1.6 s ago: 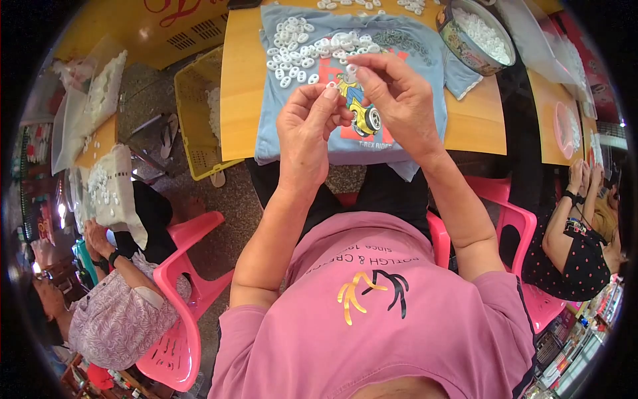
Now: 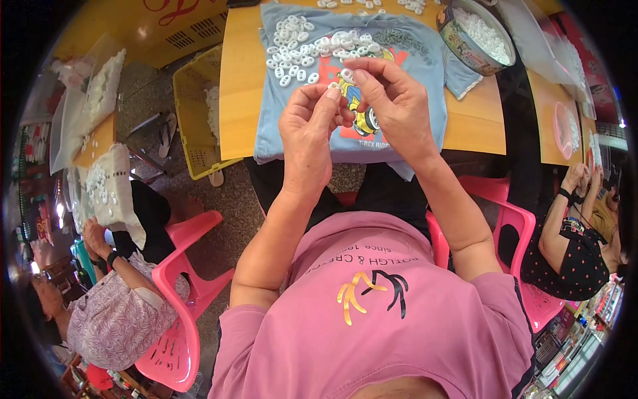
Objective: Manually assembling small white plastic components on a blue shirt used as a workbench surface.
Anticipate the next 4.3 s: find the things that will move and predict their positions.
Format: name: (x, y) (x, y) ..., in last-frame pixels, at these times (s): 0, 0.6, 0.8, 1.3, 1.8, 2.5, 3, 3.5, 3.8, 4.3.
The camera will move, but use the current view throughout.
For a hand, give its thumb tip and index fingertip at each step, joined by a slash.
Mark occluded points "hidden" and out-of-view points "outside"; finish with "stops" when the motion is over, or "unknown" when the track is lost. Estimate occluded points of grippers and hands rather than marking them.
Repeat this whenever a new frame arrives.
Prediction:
small white plastic insert: (333, 87) (334, 86) (336, 87) (336, 89) (331, 106) hidden hidden hidden hidden hidden
white oval two-hole plastic shell: (347, 75) (344, 76) (343, 76) (340, 84) (333, 97) (309, 121) (281, 105) hidden hidden hidden
small white plastic insert: hidden hidden hidden hidden hidden hidden hidden hidden (384, 54) (369, 94)
left hand: (332, 88)/(334, 89) (333, 88)/(335, 90) (333, 88)/(337, 90) (338, 93)/(339, 93) (320, 111)/(338, 81) (308, 128)/(331, 114) (288, 104)/(296, 85) (200, 93)/(180, 84) (300, 93)/(302, 82) (365, 99)/(365, 95)
right hand: (359, 74)/(349, 63) (357, 79)/(350, 67) (353, 79)/(345, 69) (350, 85)/(345, 76) (347, 93)/(340, 68) (324, 122)/(327, 84) (347, 93)/(339, 70) (371, 59)/(380, 59) (383, 58)/(390, 60) (381, 98)/(378, 98)

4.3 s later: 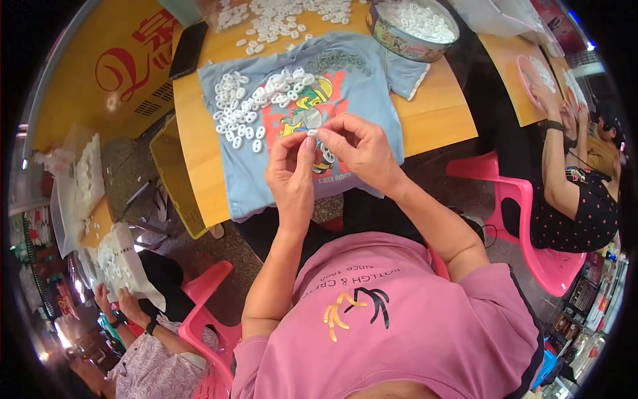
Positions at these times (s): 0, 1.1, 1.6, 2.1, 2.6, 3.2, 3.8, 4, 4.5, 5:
small white plastic insert: (312, 133) (335, 137) (323, 139) (319, 140) (306, 143) (306, 144) (307, 149) (312, 150) (317, 149) (310, 155)
left hand: (309, 140)/(309, 135) (330, 147)/(328, 134) (321, 145)/(321, 136) (316, 147)/(318, 139) (306, 148)/(307, 141) (304, 148)/(307, 142) (306, 154)/(309, 147) (309, 155)/(312, 148) (314, 154)/(317, 149) (309, 158)/(312, 151)
right hand: (324, 134)/(323, 133) (339, 138)/(338, 141) (354, 74)/(357, 72) (353, 74)/(356, 71) (360, 86)/(361, 81) (352, 80)/(352, 75) (345, 83)/(345, 80) (341, 81)/(342, 77) (337, 80)/(342, 73) (352, 82)/(356, 76)

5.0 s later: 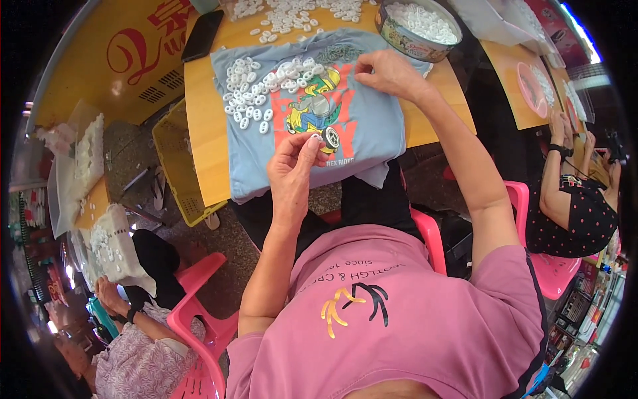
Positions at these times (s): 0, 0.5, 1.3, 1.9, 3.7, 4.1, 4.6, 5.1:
small white plastic insert: (316, 138) (311, 138) (310, 140) (321, 132) (322, 130) (326, 134) (341, 155) (344, 158)
tiny metal spring: hidden hidden hidden (349, 112) (325, 126) (333, 135) (349, 156) (349, 159)
left hand: (315, 140)/(317, 135) (309, 142)/(312, 136) (306, 142)/(309, 137) (318, 136)/(320, 131) (323, 135)/(323, 134) (327, 140)/(326, 140) (342, 160)/(339, 158) (343, 163)/(341, 162)
right hand: (359, 75)/(363, 70) (368, 92)/(370, 86) (378, 100)/(377, 94) (354, 110)/(347, 106) (331, 124)/(328, 126) (342, 133)/(341, 132) (359, 157)/(364, 148) (356, 165)/(361, 157)

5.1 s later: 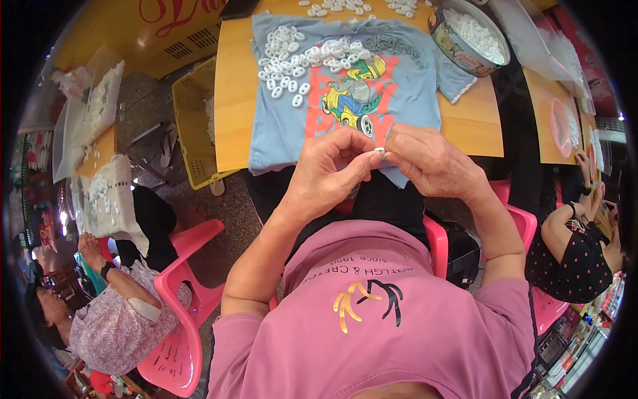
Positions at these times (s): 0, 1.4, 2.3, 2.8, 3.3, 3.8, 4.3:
small white plastic insert: (380, 151) (297, 114) (326, 102) (331, 101) (334, 104) hidden hidden
white oval two-hole plastic shell: (304, 89) (318, 88) (337, 90) (334, 94) (335, 97) (325, 120) (269, 105)
left hand: (379, 155)/(376, 154) (295, 117)/(298, 118) (327, 106)/(325, 104) (330, 106)/(331, 108) (331, 112)/(328, 100) (322, 127)/(348, 108) (273, 107)/(283, 93)
right hand: (390, 160)/(397, 153) (326, 87)/(318, 89) (351, 96)/(342, 79) (349, 103)/(339, 86) (350, 98)/(338, 85) (339, 123)/(340, 66) (335, 115)/(328, 86)

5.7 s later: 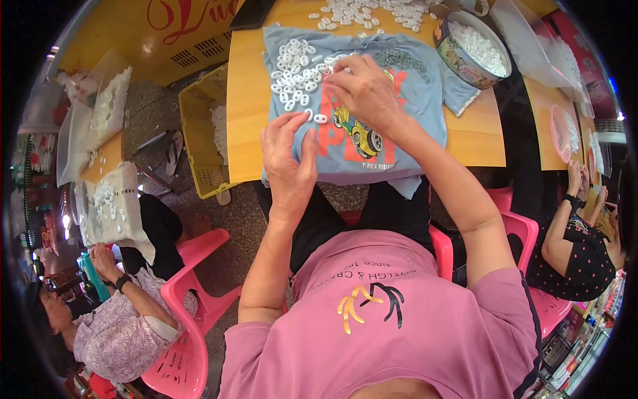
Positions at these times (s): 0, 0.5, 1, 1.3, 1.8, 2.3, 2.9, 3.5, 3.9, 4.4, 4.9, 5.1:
small white plastic insert: hidden (330, 82) (357, 106) (374, 129) (390, 129) (371, 127) (367, 120) (373, 121) (378, 123) (377, 125) (378, 131) (377, 135)
tiny metal spring: hidden hidden hidden hidden hidden hidden hidden (382, 116) (387, 117) (383, 122) (384, 133) (381, 135)
left hand: (312, 132)/(307, 116) (320, 125)/(318, 114) (355, 117)/(349, 109) (368, 132)/(367, 125) (390, 137)/(385, 131) (370, 130)/(366, 128) (365, 123)/(361, 117) (373, 126)/(370, 122) (378, 129)/(375, 123) (378, 132)/(375, 125) (380, 137)/(377, 134) (377, 139)/(374, 134)
right hand: (331, 89)/(333, 82) (333, 84)/(334, 84) (366, 107)/(356, 111) (381, 132)/(382, 128) (399, 135)/(393, 135) (418, 93)/(420, 91) (413, 88)/(415, 81) (392, 115)/(382, 109) (400, 115)/(388, 109) (395, 123)/(388, 115) (393, 131)/(400, 127) (389, 134)/(393, 135)

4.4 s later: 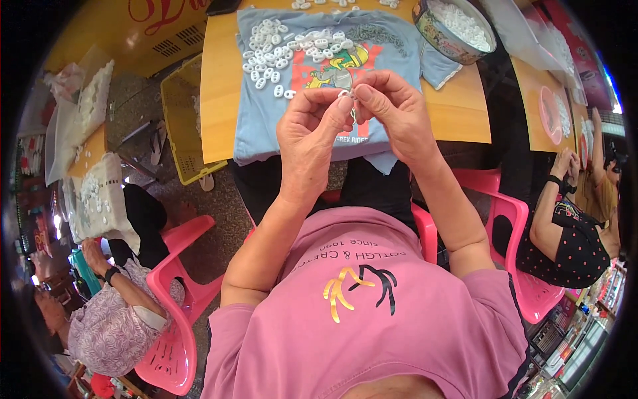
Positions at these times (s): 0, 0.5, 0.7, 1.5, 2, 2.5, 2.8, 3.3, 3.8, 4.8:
small white plastic insert: (345, 95) (347, 101) (347, 106) (343, 100) (343, 101) (339, 101) (343, 107) (347, 109) (338, 119) (291, 95)
white oval two-hole plastic shell: (290, 94) (290, 94) (290, 94) (290, 94) (290, 94) (290, 94) (290, 94) (290, 94) (290, 94) (307, 84)
tiny metal spring: (352, 92) (353, 102) (351, 106) (350, 98) (349, 97) (345, 99) (348, 105) (351, 107) (342, 121) hidden
left hand: (346, 101)/(343, 96) (349, 107)/(346, 105) (346, 110)/(344, 106) (341, 104)/(342, 104) (344, 106)/(345, 106) (337, 103)/(339, 103) (340, 109)/(342, 108) (345, 111)/(344, 111) (336, 121)/(336, 120) (287, 99)/(291, 99)
right hand: (364, 92)/(357, 85) (363, 100)/(370, 96) (360, 105)/(365, 106) (358, 98)/(363, 91) (353, 98)/(357, 95) (351, 102)/(353, 97) (356, 110)/(359, 104) (357, 111)/(361, 107) (346, 123)/(348, 119) (315, 78)/(306, 79)

